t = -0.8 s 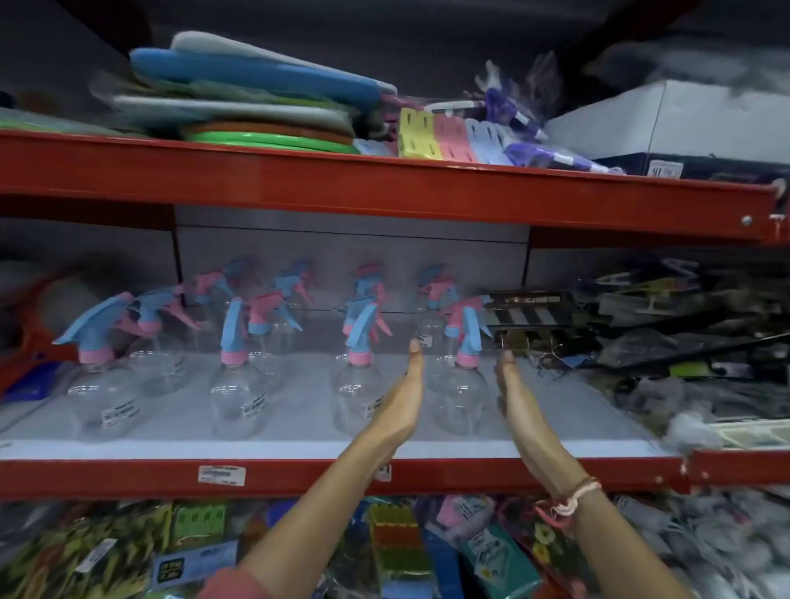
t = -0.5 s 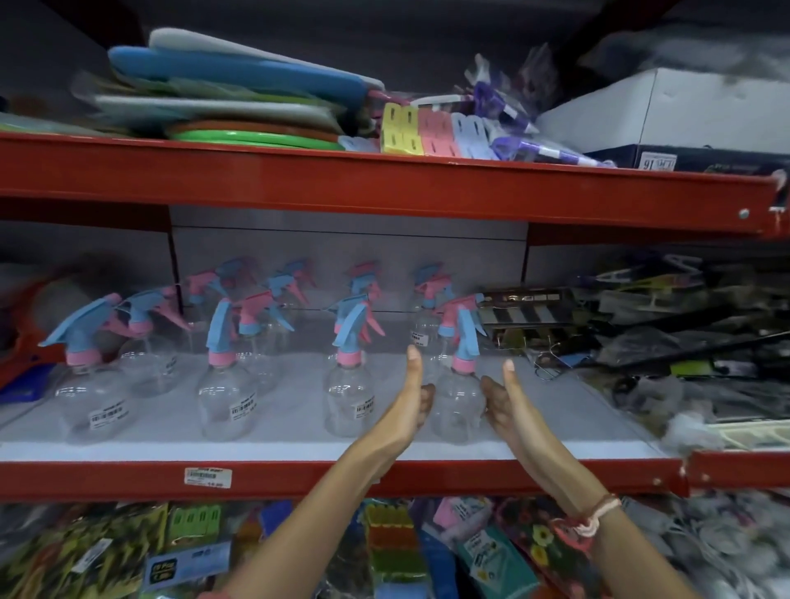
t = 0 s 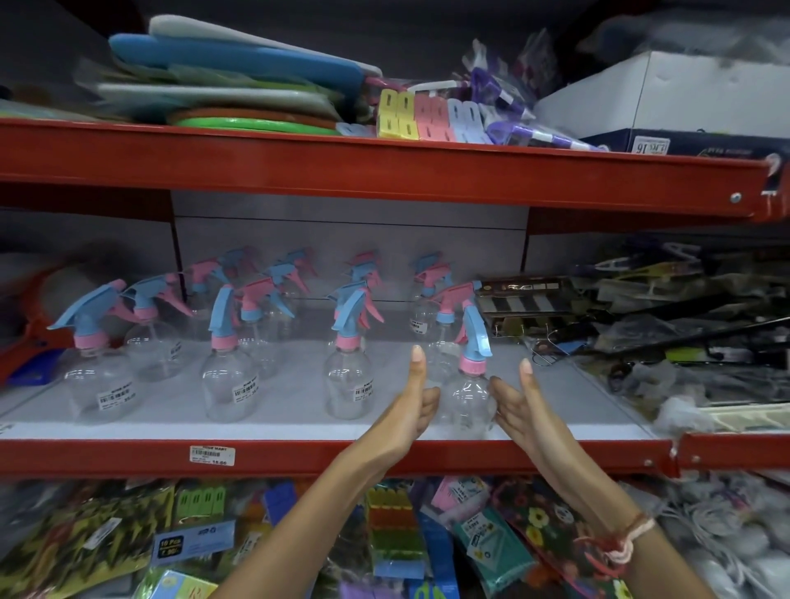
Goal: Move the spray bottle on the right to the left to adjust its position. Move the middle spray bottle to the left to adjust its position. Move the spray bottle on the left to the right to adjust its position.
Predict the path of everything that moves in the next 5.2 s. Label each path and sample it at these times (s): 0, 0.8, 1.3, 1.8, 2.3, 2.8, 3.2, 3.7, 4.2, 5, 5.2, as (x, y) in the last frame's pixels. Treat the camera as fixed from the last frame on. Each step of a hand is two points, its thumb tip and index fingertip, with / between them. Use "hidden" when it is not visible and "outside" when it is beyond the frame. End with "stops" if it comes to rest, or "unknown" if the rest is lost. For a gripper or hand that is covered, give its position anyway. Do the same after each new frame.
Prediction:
clear spray bottle with blue and pink trigger: (348, 358) (348, 358) (346, 375) stops
clear spray bottle with blue and pink trigger: (227, 357) (227, 357) (227, 357) (227, 357) (227, 357) (215, 368) (207, 373) stops
clear spray bottle with blue and pink trigger: (95, 356) (95, 356) (95, 356) (95, 356) (95, 356) (95, 356) (95, 356) (95, 356) (76, 366) (68, 374) (69, 373)
left hand: (428, 348)/(463, 390) (305, 330)/(321, 349) (284, 350)/(320, 369) (238, 356)/(299, 375) (147, 337)/(183, 343) (135, 348)/(198, 372) (80, 359)/(162, 377) outside/(35, 345) outside/(52, 376) outside/(21, 387) outside/(30, 381)
right hand: (520, 366)/(487, 375) (383, 337)/(379, 350) (391, 357)/(373, 374) (398, 358)/(364, 387) (237, 347)/(251, 350) (231, 354)/(242, 373) (208, 363)/(224, 368) (63, 339)/(104, 334) (66, 342)/(108, 350) (50, 334)/(101, 337) (53, 338)/(99, 339)

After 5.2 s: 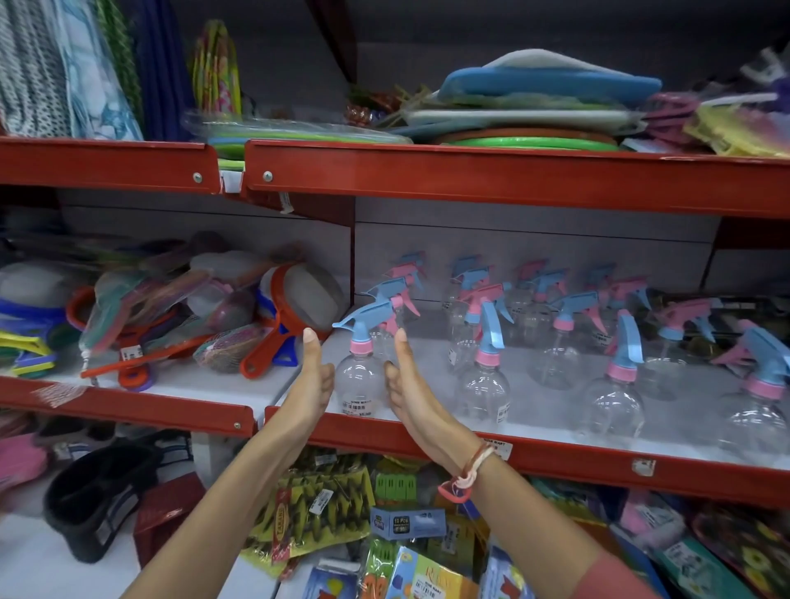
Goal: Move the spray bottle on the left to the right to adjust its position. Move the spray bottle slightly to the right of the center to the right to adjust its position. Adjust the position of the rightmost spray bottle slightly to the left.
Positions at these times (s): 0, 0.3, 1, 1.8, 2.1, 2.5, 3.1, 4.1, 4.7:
clear spray bottle with blue and pink trigger: (485, 373) (485, 373) (485, 373) (488, 371) (490, 372) (502, 366) stops
left hand: (311, 332)/(332, 364) (315, 337)/(338, 362) (437, 366)/(453, 390) (467, 335)/(460, 359) (466, 337)/(459, 364) (522, 349)/(543, 369) (636, 354)/(581, 384) (701, 388)/(715, 414) (789, 387)/outside
right hand: (398, 331)/(387, 333) (400, 335)/(397, 330) (561, 348)/(519, 360) (550, 353)/(507, 376) (550, 359)/(508, 381) (704, 369)/(645, 374) (681, 362)/(615, 380) outside outside/(741, 392)

